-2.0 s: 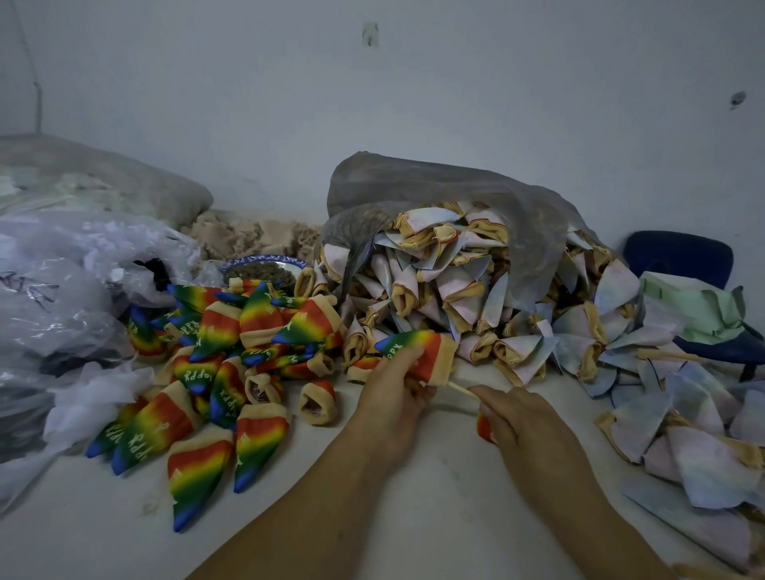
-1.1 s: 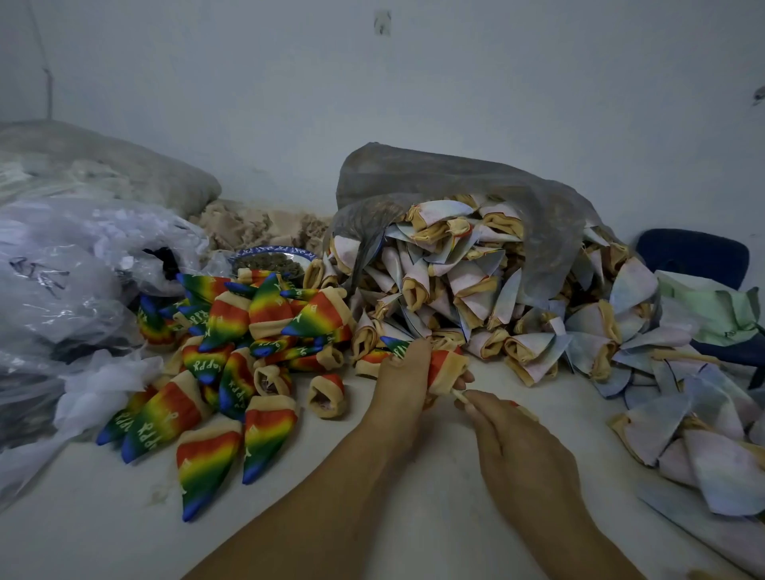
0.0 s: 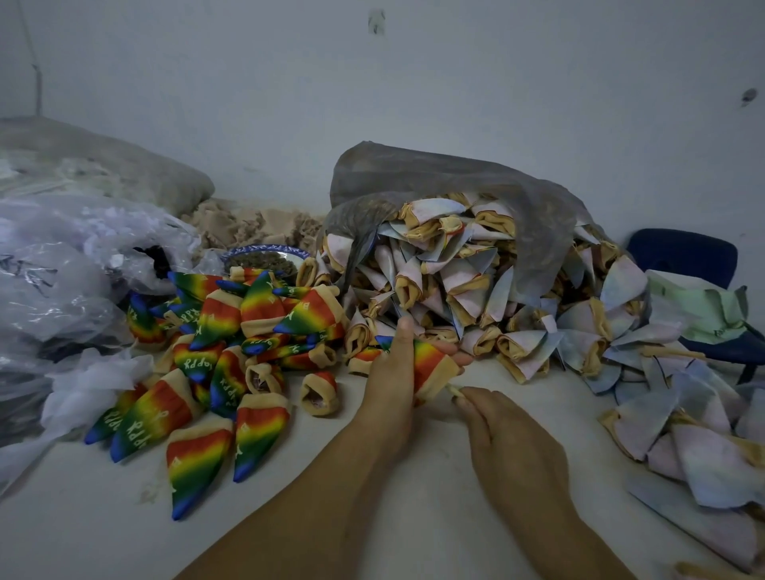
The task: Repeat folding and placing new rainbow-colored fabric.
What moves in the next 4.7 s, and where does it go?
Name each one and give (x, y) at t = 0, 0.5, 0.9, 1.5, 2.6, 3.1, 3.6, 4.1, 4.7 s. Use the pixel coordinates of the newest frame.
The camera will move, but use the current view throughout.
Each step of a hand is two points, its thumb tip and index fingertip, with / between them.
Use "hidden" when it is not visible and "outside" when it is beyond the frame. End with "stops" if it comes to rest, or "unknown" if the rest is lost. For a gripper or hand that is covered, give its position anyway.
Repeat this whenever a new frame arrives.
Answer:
wooden stick: (457, 391) (486, 377) (499, 376) (507, 349) (479, 341) (436, 379) (441, 385) (439, 386) (414, 391)
rainbow fabric mini hat: (427, 366) (445, 350) (464, 352) (206, 327) (147, 381) stops
rainbow fabric mini hat: (499, 416) (499, 416) (499, 416) (499, 416) (481, 369) (382, 345) (405, 359) (398, 345) (369, 338)
left hand: (400, 314)/(455, 350) (463, 348)/(473, 366) (467, 354)/(474, 387) (453, 343)/(461, 352) (461, 346)/(489, 356) (378, 322)/(394, 323) (414, 327)/(429, 333) (418, 325)/(428, 344) (401, 325)/(391, 349)
right hand: (466, 396)/(453, 387) (497, 385)/(487, 386) (510, 381)/(501, 382) (530, 379)/(522, 385) (487, 370)/(477, 393) (475, 394)/(500, 426) (463, 395)/(486, 430) (460, 399)/(464, 415) (441, 405)/(441, 445)

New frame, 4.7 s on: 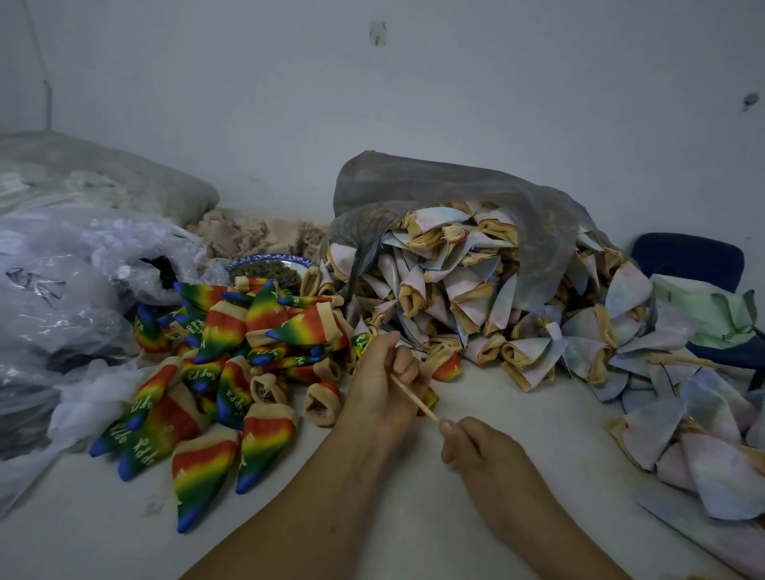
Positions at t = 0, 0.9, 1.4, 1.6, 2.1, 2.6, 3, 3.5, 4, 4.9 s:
wooden stick: (418, 402) (442, 395) (443, 402) (437, 400) (436, 410) (452, 414) (444, 406) (465, 399) (489, 383) (481, 392)
rainbow fabric mini hat: (373, 352) (394, 361) (398, 367) (404, 371) (397, 380) (411, 382) (413, 379) (419, 379) (439, 345) (443, 363)
left hand: (405, 334)/(395, 359) (385, 324)/(399, 317) (406, 332)/(392, 352) (414, 334)/(397, 354) (408, 344)/(391, 370) (432, 353)/(411, 380) (429, 350)/(416, 377) (428, 364)/(448, 342) (430, 345)/(437, 343) (430, 334)/(453, 347)
right hand: (446, 415)/(446, 456) (469, 412)/(497, 454) (465, 412)/(480, 459) (458, 409)/(468, 459) (455, 413)/(472, 456) (471, 420)/(490, 454) (459, 408)/(476, 450) (483, 406)/(510, 445) (511, 398)/(523, 430) (501, 402)/(513, 439)

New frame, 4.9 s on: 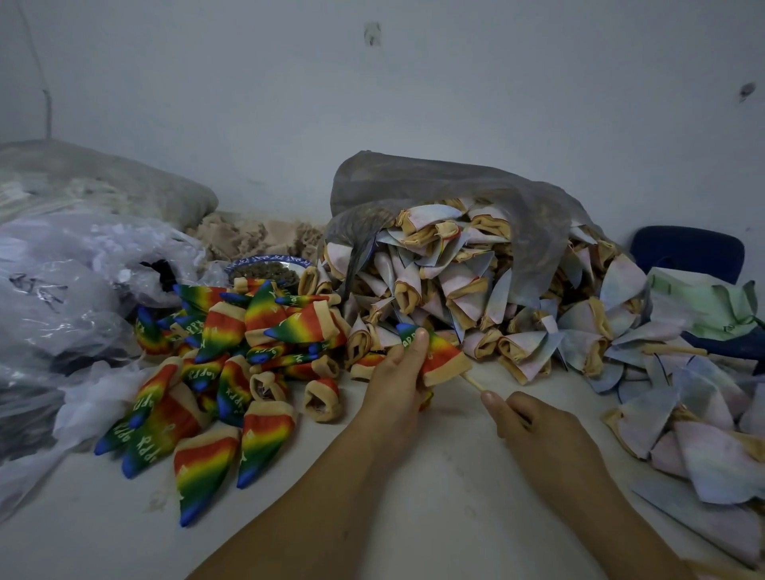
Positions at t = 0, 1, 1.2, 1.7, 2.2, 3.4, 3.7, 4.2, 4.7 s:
wooden stick: (476, 384) (467, 389) (482, 387) (489, 393) (472, 387) (484, 380) (484, 375) (474, 386) (450, 380)
rainbow fabric mini hat: (438, 356) (430, 361) (440, 364) (449, 371) (436, 361) (433, 353) (428, 344) (424, 355) (405, 351)
left hand: (425, 329)/(448, 341) (416, 335)/(435, 376) (428, 338)/(450, 397) (445, 339)/(459, 387) (420, 336)/(455, 389) (429, 339)/(449, 369) (432, 348)/(439, 343) (432, 361)/(434, 356) (398, 357)/(412, 366)
right hand: (495, 393)/(509, 430) (485, 389)/(493, 436) (502, 389)/(508, 428) (506, 396)/(508, 432) (487, 392)/(489, 431) (503, 385)/(515, 420) (510, 386)/(513, 419) (490, 393)/(511, 422) (467, 394)/(497, 433)

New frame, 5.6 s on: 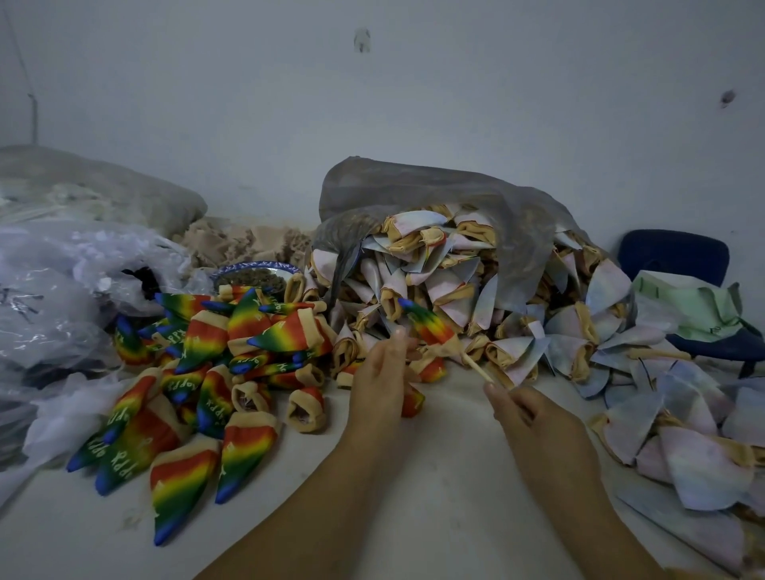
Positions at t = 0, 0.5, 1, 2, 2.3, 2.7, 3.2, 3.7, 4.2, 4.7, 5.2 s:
wooden stick: (480, 371) (437, 391) (434, 395) (531, 320) (518, 326) (500, 324) (462, 348) (484, 348) (506, 335) (483, 331) (513, 334)
rainbow fabric mini hat: (433, 328) (396, 348) (390, 350) (458, 381) (469, 387) (461, 401) (442, 387) (439, 386) (466, 403) (466, 403) (468, 387)
left hand: (396, 327)/(422, 345) (399, 340)/(421, 343) (394, 338)/(409, 340) (451, 365)/(467, 371) (475, 386)/(477, 385) (460, 365)/(466, 397) (441, 357)/(452, 396) (414, 344)/(447, 403) (447, 357)/(470, 431) (444, 360)/(464, 408) (476, 391)/(482, 414)
right hand: (491, 384)/(504, 421) (448, 405)/(469, 436) (447, 409)/(482, 441) (498, 364)/(483, 371) (502, 362)/(482, 369) (487, 371)/(477, 381) (452, 393)/(443, 415) (465, 379)/(462, 428) (490, 372)/(467, 378) (490, 376)/(486, 392) (497, 368)/(477, 373)

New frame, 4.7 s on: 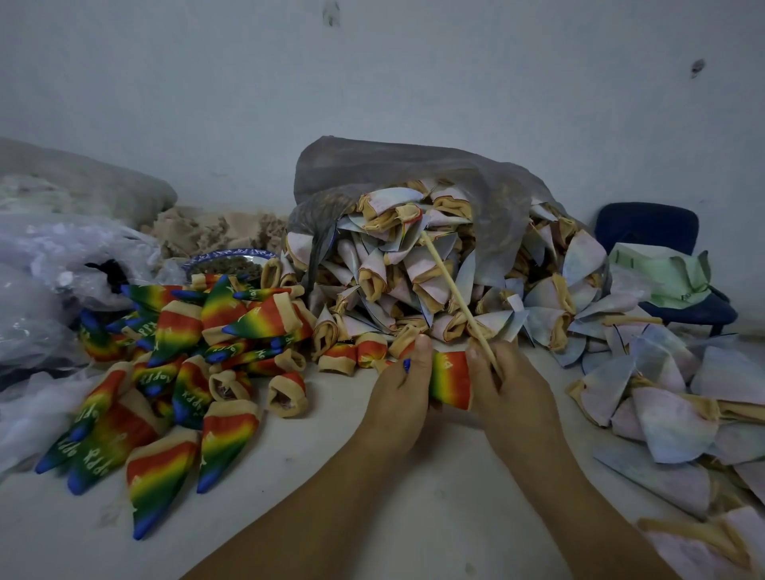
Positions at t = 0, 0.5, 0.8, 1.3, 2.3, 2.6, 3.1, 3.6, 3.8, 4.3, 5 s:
wooden stick: (461, 305) (490, 306) (491, 305) (465, 312) (538, 313) (539, 313) (465, 310) (446, 322) (459, 319) (475, 302) (513, 329)
rainbow fabric mini hat: (447, 378) (449, 361) (444, 350) (430, 344) (299, 332) (333, 382) stops
rainbow fabric mini hat with pale lining: hidden hidden hidden hidden hidden hidden (454, 342) (442, 357) (446, 366) (451, 365) (466, 368)
left hand: (422, 336)/(446, 383) (456, 365)/(464, 387) (435, 338)/(450, 377) (417, 330)/(436, 377) (488, 353)/(497, 335) (486, 331)/(475, 311) (434, 338)/(450, 355) (445, 348)/(456, 340) (433, 348)/(446, 344) (436, 350)/(458, 349) (454, 357)/(458, 344)
right hand: (469, 350)/(467, 366) (476, 341)/(457, 348) (470, 339)/(452, 358) (439, 357)/(433, 367) (526, 355)/(517, 362) (526, 356)/(517, 365) (450, 359)/(458, 329) (447, 361)/(432, 350) (456, 361)/(446, 371) (465, 348)/(461, 373) (486, 340)/(473, 365)

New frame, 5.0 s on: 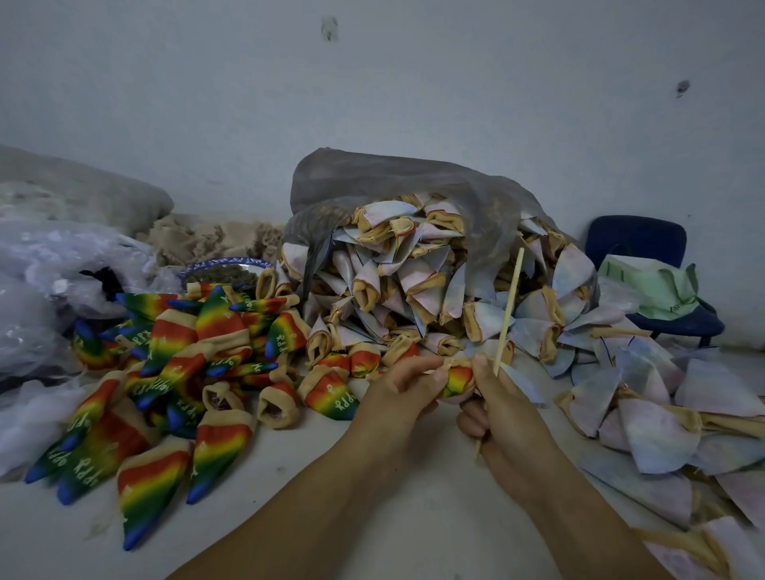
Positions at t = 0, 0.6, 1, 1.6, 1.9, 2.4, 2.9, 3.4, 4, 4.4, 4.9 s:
wooden stick: (502, 341) (448, 315) (457, 319) (486, 352) (486, 348) (465, 317) (440, 324) (495, 342) (491, 353) (477, 346) (439, 334)
rainbow fabric mini hat with pale lining: (457, 379) (429, 381) (432, 376) (449, 372) (447, 384) (427, 374) (431, 387) (432, 379) (439, 372) (418, 373) (390, 369)
left hand: (445, 367)/(449, 355) (409, 365)/(425, 361) (416, 370)/(428, 361) (424, 372)/(434, 367) (441, 383)/(458, 384) (418, 361)/(429, 363) (423, 364)/(433, 376) (418, 362)/(425, 364) (457, 381)/(461, 345) (425, 345)/(432, 370) (412, 348)/(426, 352)
right hand: (477, 351)/(464, 376) (438, 368)/(439, 358) (447, 368)/(443, 386) (466, 361)/(456, 371) (465, 357)/(454, 374) (440, 367)/(439, 353) (441, 374)/(438, 375) (460, 372)/(453, 383) (461, 364)/(458, 377) (446, 375)/(434, 387) (433, 373)/(429, 406)

